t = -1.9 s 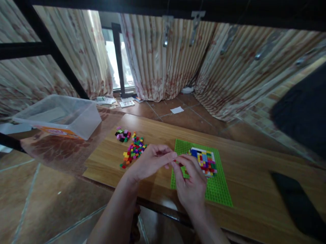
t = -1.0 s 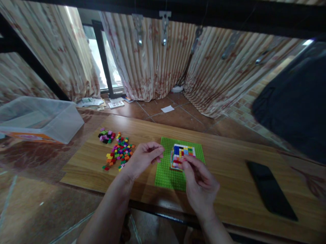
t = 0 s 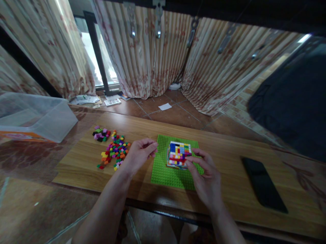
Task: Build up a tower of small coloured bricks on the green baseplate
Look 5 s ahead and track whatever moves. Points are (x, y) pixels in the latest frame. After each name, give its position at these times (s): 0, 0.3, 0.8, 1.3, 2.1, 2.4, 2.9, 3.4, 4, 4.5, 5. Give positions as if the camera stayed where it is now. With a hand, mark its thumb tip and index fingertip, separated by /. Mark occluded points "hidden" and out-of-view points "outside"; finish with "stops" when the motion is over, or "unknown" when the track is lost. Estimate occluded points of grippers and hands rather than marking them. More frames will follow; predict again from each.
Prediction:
left hand: (160, 144)/(158, 150) (159, 145)/(157, 150) (159, 145)/(158, 150) (166, 151)/(166, 149) (182, 161)/(186, 161) (184, 160)/(186, 162) (186, 162)/(190, 164) (182, 161)/(186, 160) (180, 158)/(185, 153) (180, 159)/(185, 154) (138, 148)/(143, 142)
right hand: (189, 162)/(186, 160) (189, 162)/(186, 161) (187, 160)/(190, 160) (200, 156)/(200, 157) (194, 154)/(192, 154) (194, 154)/(192, 155) (193, 153)/(190, 155) (194, 153)/(190, 154) (186, 157)/(189, 148) (184, 158)/(188, 147) unknown

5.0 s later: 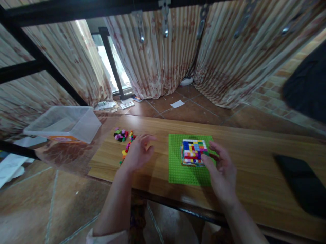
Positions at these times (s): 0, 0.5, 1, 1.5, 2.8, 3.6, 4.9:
green baseplate with brick tower: (193, 159) (192, 158) (189, 157) (185, 156) stops
small orange brick: hidden (147, 151) (159, 150) (175, 149) (186, 154) (186, 152) (193, 151)
left hand: (153, 146)/(158, 141) (146, 153)/(151, 153) (148, 147)/(151, 148) (177, 152)/(177, 149) (187, 157)/(188, 152) (172, 147)/(173, 146) (176, 148)/(176, 147)

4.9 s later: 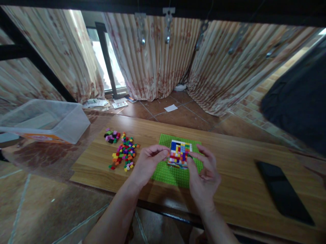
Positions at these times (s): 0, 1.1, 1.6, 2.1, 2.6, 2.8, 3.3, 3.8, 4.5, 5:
small orange brick: (187, 157) (180, 155) (177, 156) (178, 157) (177, 157) (178, 158) (178, 158) (178, 158) (178, 158) hidden
small orange brick: hidden hidden hidden hidden hidden hidden hidden hidden (151, 146) (178, 158)
left hand: (170, 152)/(171, 152) (170, 153)/(171, 153) (175, 162)/(181, 163) (176, 162)/(181, 163) (175, 162)/(180, 163) (175, 162)/(180, 163) (172, 159)/(176, 161) (134, 148)/(138, 144) (151, 147)/(153, 147) (174, 161)/(178, 147)
right hand: (189, 159)/(188, 155) (185, 159)/(180, 154) (182, 160)/(178, 155) (183, 157)/(184, 149) (182, 156)/(181, 149) (182, 156)/(181, 148) (193, 154)/(191, 148) (195, 154)/(191, 152) (193, 156)/(190, 151) (179, 162)/(177, 157)

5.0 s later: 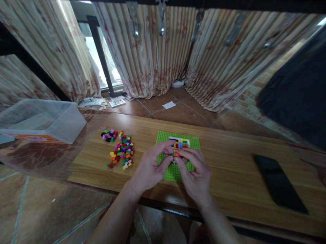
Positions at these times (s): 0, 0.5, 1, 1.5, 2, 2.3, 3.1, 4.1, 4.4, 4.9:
left hand: (172, 157)/(176, 144) (175, 160)/(180, 149) (161, 147)/(167, 144) (163, 150)/(169, 148) (163, 151)/(169, 149) (165, 151)/(170, 148) (172, 157)/(177, 154) (171, 155)/(175, 154) (171, 155)/(175, 155) (172, 156)/(175, 158)
right hand: (177, 159)/(175, 154) (179, 158)/(177, 158) (178, 157)/(177, 155) (175, 155)/(175, 154) (176, 158)/(173, 155) (177, 160)/(173, 154) (178, 158)/(174, 155) (193, 161)/(189, 159) (192, 160)/(190, 160) (190, 158)/(190, 158)

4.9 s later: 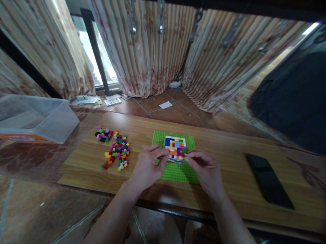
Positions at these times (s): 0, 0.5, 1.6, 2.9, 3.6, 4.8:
small purple brick: hidden hidden hidden (134, 149) (158, 148) (175, 155)
small purple brick: hidden hidden hidden (133, 150) (156, 149) (172, 155)
left hand: (168, 156)/(171, 159) (168, 155)/(171, 158) (127, 146)/(130, 144) (134, 153)/(139, 146) (158, 153)/(161, 143) (175, 158)/(176, 150)
right hand: (186, 158)/(187, 158) (183, 155)/(186, 157) (191, 152)/(190, 155) (189, 152)/(189, 158) (190, 151)/(187, 158) (175, 160)/(176, 154)

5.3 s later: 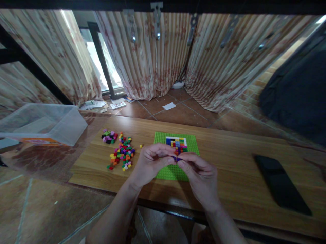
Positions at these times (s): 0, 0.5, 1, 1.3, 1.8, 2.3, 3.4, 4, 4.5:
small purple brick: (178, 160) (187, 157) (194, 153) (192, 153) (182, 156) (183, 155) hidden hidden hidden
small purple brick: (175, 158) (169, 151) (166, 151) (166, 151) (165, 150) (166, 150) (170, 152) (182, 156) hidden
left hand: (176, 160)/(176, 152) (170, 154)/(171, 148) (169, 153)/(169, 148) (169, 153)/(169, 148) (168, 152)/(168, 148) (168, 153)/(169, 149) (171, 156)/(173, 153) (182, 159)/(184, 156) (183, 159)/(185, 160)
right hand: (179, 162)/(179, 159) (187, 160)/(186, 156) (195, 157)/(191, 150) (193, 156)/(192, 151) (185, 158)/(183, 156) (184, 157)/(186, 155) (192, 155)/(192, 151) (191, 154)/(189, 151) (190, 154)/(188, 151)

